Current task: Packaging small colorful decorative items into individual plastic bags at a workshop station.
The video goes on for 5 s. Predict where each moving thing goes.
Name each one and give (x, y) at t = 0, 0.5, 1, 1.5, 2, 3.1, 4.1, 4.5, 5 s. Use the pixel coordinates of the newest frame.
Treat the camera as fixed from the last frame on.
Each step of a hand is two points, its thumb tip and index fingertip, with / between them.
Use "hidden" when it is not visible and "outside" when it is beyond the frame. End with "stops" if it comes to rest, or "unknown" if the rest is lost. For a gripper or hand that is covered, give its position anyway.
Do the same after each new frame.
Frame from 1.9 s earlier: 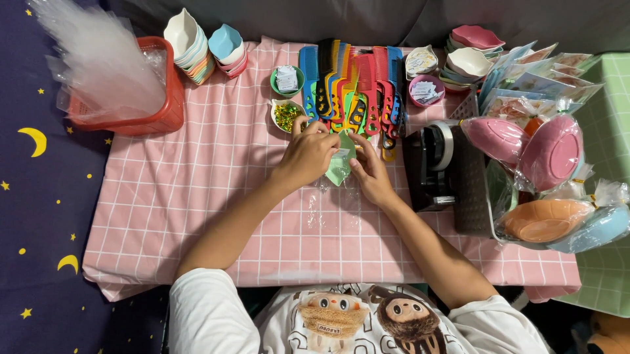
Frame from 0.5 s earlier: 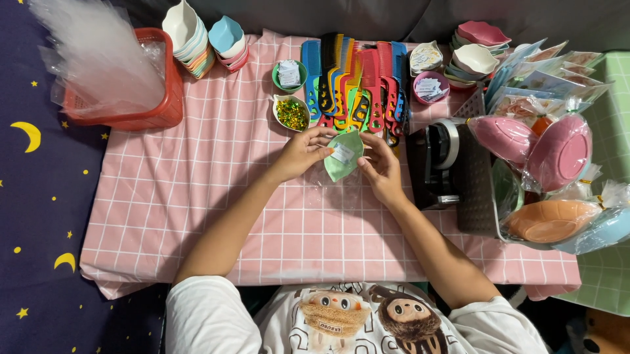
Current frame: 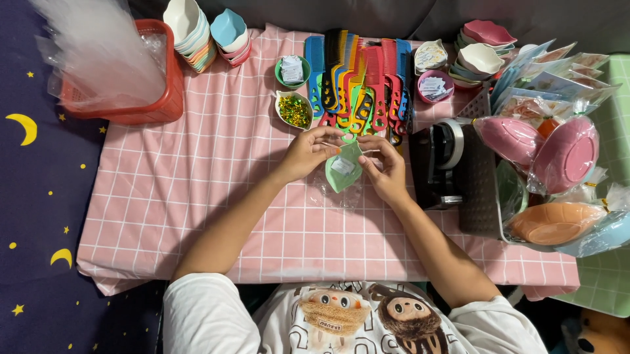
green leaf-shaped dish: (344, 167) (341, 174) (340, 181) (335, 184) (337, 175) (351, 176) stops
clear plastic bag: (337, 188) (336, 185) (337, 184) (335, 183) (336, 173) (348, 176) stops
small white paper label: (343, 166) (341, 173) (339, 178) (333, 181) (335, 173) (347, 177) stops
left hand: (341, 150)/(344, 131) (345, 149)/(347, 132) (345, 150)/(346, 134) (342, 143)/(340, 129) (333, 135)/(327, 132) (305, 149)/(308, 147) (285, 144)/(259, 105) (276, 142)/(252, 107) (275, 143)/(252, 109)
right hand: (357, 156)/(358, 146) (358, 156)/(363, 160) (354, 160)/(362, 158) (354, 159)/(362, 155) (358, 153)/(358, 137) (364, 145)/(359, 142) (360, 146)/(355, 144) stops

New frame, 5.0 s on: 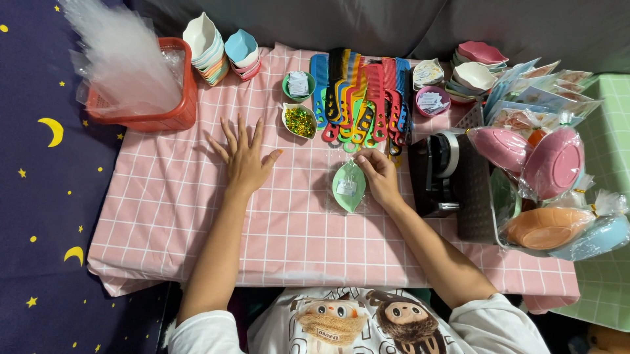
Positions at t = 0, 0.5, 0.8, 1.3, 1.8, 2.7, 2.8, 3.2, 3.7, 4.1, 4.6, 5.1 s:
left hand: (280, 151)/(260, 119) (280, 144)/(258, 114) (281, 146)/(260, 115) (280, 146)/(260, 116) (282, 145)/(261, 114) (308, 169)/(307, 155) (323, 175)/(319, 153) (359, 158)/(354, 152) (360, 157)/(359, 155) stops
right hand: (358, 156)/(354, 154) (358, 156)/(353, 155) (357, 156)/(352, 155) (358, 156)/(353, 155) (359, 156)/(354, 155) (360, 154)/(354, 154) (360, 154)/(354, 154) (365, 153)/(360, 151) (369, 152)/(358, 154) (366, 158)/(353, 156) (366, 159)/(357, 159) (364, 160)/(360, 166)

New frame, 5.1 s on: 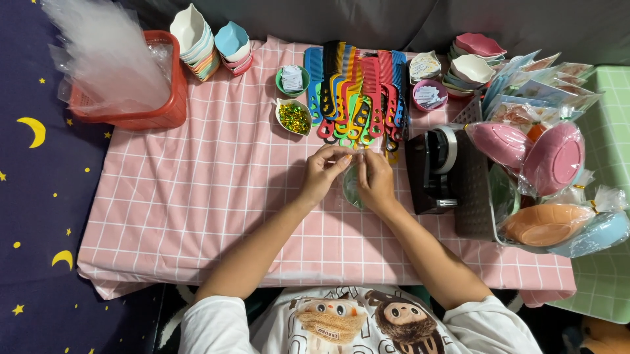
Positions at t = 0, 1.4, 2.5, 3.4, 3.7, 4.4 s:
green leaf-shaped dish: (352, 186) (359, 198) (364, 188) stops
left hand: (354, 156)/(356, 152) (332, 142)/(332, 129) (290, 106)/(292, 103) (286, 110)/(287, 108) (282, 112)/(286, 110) (282, 99)/(284, 103)
right hand: (361, 157)/(357, 163) (355, 170)/(355, 174) (359, 155)/(355, 161) stops

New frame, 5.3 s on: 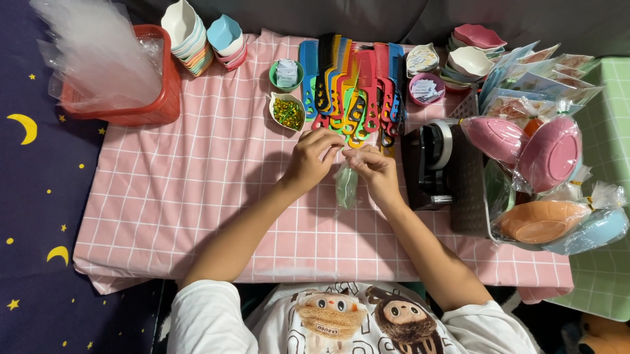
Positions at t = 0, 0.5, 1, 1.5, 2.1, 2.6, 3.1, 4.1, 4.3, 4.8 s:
green leaf-shaped dish: (345, 186) (341, 183) (344, 189) (359, 204) (359, 191) (352, 181) (348, 185) (340, 181) (341, 180) (334, 192)
clear plastic bag: (345, 185) (341, 183) (343, 188) (359, 202) (359, 191) (352, 181) (348, 184) (341, 178) (342, 177) (334, 190)
small white paper label: hidden hidden (342, 194) (359, 210) (360, 193) (355, 183) (353, 188) hidden hidden (329, 197)
gold twist tie: (344, 149) (349, 156) (345, 163) (348, 175) (349, 165) (344, 163) (344, 164) stops
left hand: (339, 145)/(345, 145) (347, 154)/(349, 156) (344, 161)/(345, 163) (348, 179)/(353, 153) (345, 164)/(346, 167) (341, 159)/(342, 163) (345, 160)/(342, 166) (343, 162)/(339, 176) (343, 163)/(340, 176) (344, 164)/(337, 151)
right hand: (347, 160)/(343, 154) (351, 154)/(354, 151) (342, 160)/(349, 153) (340, 180)/(349, 147) (344, 170)/(360, 137) (344, 165)/(349, 159) (347, 165)/(348, 165) (348, 167)/(351, 171) (348, 167)/(351, 170) (340, 170)/(343, 152)

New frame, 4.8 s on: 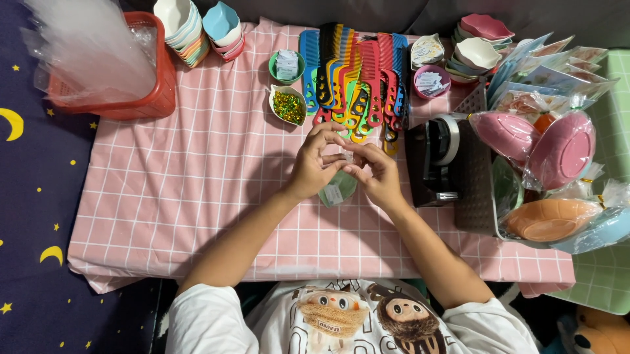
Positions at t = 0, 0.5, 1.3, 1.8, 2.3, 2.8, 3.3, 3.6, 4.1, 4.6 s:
green leaf-shaped dish: (338, 188) (335, 178) (334, 196) (337, 192) (348, 202) (352, 207) (356, 201) (353, 200) (344, 196) (341, 196)
clear plastic bag: (338, 186) (334, 178) (334, 194) (337, 191) (348, 201) (353, 207) (356, 201) (353, 200) (343, 197) (340, 197)
small white paper label: (333, 194) (322, 188) (331, 205) (336, 202) (353, 215) (360, 217) (362, 210) (358, 211) (346, 210) (344, 206)
left hand: (348, 159)/(340, 146) (353, 157)/(354, 149) (353, 173)/(352, 161) (351, 158)/(349, 156) (350, 169)/(351, 162) (350, 176)/(350, 166) (351, 170)/(345, 163) (349, 169)/(343, 162) (347, 154)/(341, 152) (350, 155)/(346, 148)
right hand: (343, 166)/(347, 146) (351, 156)/(350, 154) (348, 162)/(353, 153) (346, 165)/(351, 155) (345, 168)/(353, 159) stops

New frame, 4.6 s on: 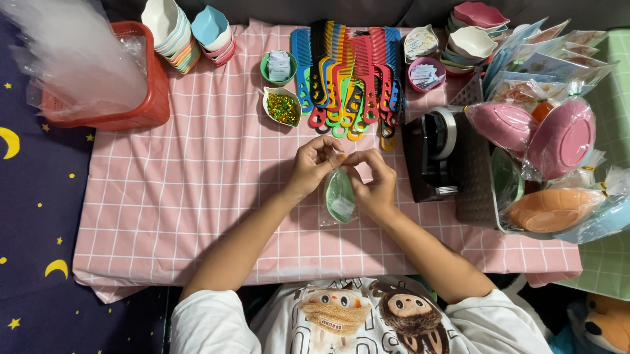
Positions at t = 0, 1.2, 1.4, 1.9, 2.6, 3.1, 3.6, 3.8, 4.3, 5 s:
green leaf-shaped dish: (340, 196) (342, 190) (344, 189) (403, 205) (411, 213) (411, 218) (430, 218) stops
clear plastic bag: (339, 197) (342, 190) (344, 190) (401, 200) (406, 212) (407, 218) (430, 221) stops
small white paper label: (342, 206) hidden hidden hidden hidden hidden (432, 217) stops
gold twist tie: (341, 162) (340, 164) (340, 162) (397, 177) (390, 207) (393, 208) stops
left hand: (346, 154)/(342, 148) (344, 156)/(341, 150) (344, 157)/(341, 154) (350, 169)/(348, 149) (344, 175)/(341, 152) (337, 185)/(334, 155) (285, 196)/(288, 168) (194, 123)/(197, 115) (72, 88)/(79, 87) (299, 168)/(300, 141)
right hand: (343, 164)/(346, 160) (339, 167)/(343, 160) (340, 166)/(343, 161) (396, 181)/(401, 175) (406, 229)/(399, 209) (389, 221)/(391, 207) (338, 173)/(339, 150) (334, 175)/(334, 156) (332, 176)/(332, 159) (338, 170)/(333, 151)

